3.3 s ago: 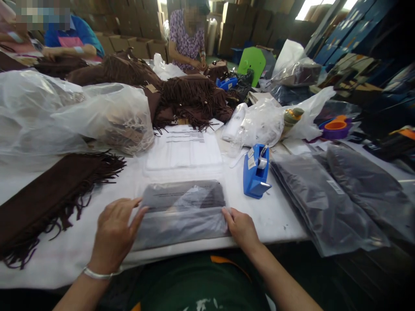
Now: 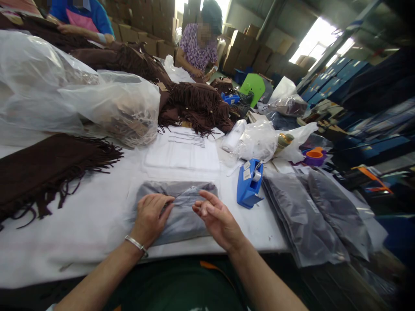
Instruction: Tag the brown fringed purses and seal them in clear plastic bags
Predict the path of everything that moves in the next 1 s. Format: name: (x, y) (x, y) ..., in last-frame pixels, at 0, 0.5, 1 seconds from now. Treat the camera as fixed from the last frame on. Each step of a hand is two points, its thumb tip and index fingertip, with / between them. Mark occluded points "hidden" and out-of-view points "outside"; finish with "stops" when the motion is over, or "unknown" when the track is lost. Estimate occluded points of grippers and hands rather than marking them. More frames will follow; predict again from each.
piece of clear tape: (196, 206) (191, 221) (187, 221)
left hand: (173, 206)/(174, 203) (186, 231)/(192, 223) (185, 228)/(183, 233)
right hand: (210, 205)/(203, 192) (200, 220)/(196, 206) (195, 223)/(196, 205)

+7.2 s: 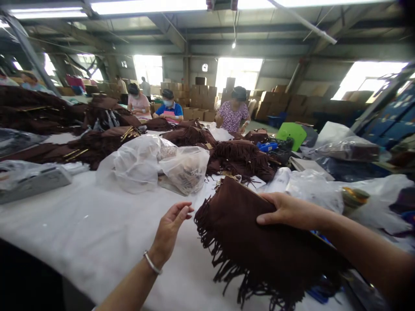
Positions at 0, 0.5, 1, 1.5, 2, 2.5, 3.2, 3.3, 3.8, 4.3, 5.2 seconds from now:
brown fringed purse: (263, 242) (266, 241) (256, 198) (247, 259) (249, 264) (249, 264) (253, 269) (255, 266) (251, 271) (254, 272) (240, 249)
left hand: (189, 210)/(192, 205) (219, 219)/(227, 208) (202, 189)/(209, 179) (177, 277)/(186, 261) (186, 285)/(191, 265) (181, 246)/(178, 242) (192, 303)/(182, 306) (197, 301)/outside (200, 298)/outside (200, 265)/(191, 281) (227, 271)/(229, 281)
right hand: (261, 223)/(244, 207) (277, 235)/(263, 226) (263, 196)/(254, 191) (237, 305)/(233, 273) (225, 298)/(221, 282) (227, 296)/(225, 273) (213, 282)/(214, 286) (214, 262)/(215, 269) outside/(214, 296) (229, 280)/(218, 264) (232, 254)/(229, 248)

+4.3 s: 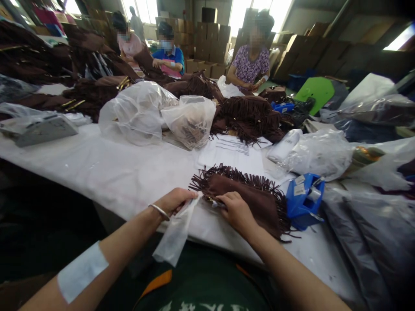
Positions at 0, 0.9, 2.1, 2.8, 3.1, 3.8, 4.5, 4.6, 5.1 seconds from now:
brown fringed purse: (246, 203) (237, 188) (237, 195) (241, 205) (243, 204) (242, 205) (243, 204) (243, 204) (235, 208)
brown paper hang tag: hidden hidden hidden (181, 215) (228, 199) (227, 207) (232, 202) (234, 201) (225, 211)
left hand: (199, 195)/(192, 206) (223, 200)/(224, 209) (216, 176)/(214, 164) (187, 195)/(188, 188) (222, 196)/(219, 187) (208, 214)/(200, 220) (197, 203)/(199, 210) (193, 199)/(202, 207) (198, 177)/(206, 179)
right hand: (224, 209)/(215, 199) (229, 191)/(226, 188) (232, 184)/(231, 181) (217, 228)/(212, 208) (246, 208)/(242, 197) (238, 189)/(236, 190) (219, 207)/(212, 193) (222, 205)/(214, 192) (210, 219)/(204, 203)

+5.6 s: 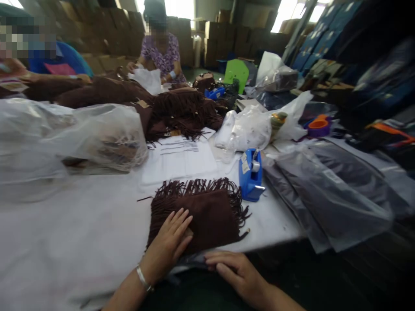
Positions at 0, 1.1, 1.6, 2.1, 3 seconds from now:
brown fringed purse: (196, 218) (190, 220) (189, 219) (187, 213) (186, 216)
left hand: (189, 238)/(195, 218) (203, 246)/(221, 236) (137, 219)/(141, 219) (158, 180)/(169, 188) (160, 185)/(164, 190)
right hand: (219, 269)/(208, 266) (224, 210)/(217, 195) (247, 200)/(237, 203) (212, 171)/(201, 184) (202, 171)/(207, 185)

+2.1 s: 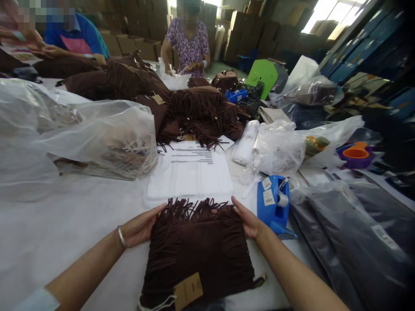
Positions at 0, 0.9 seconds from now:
left hand: (167, 205)/(179, 215) (169, 215)/(173, 217)
right hand: (231, 199)/(216, 215) (219, 199)/(223, 216)

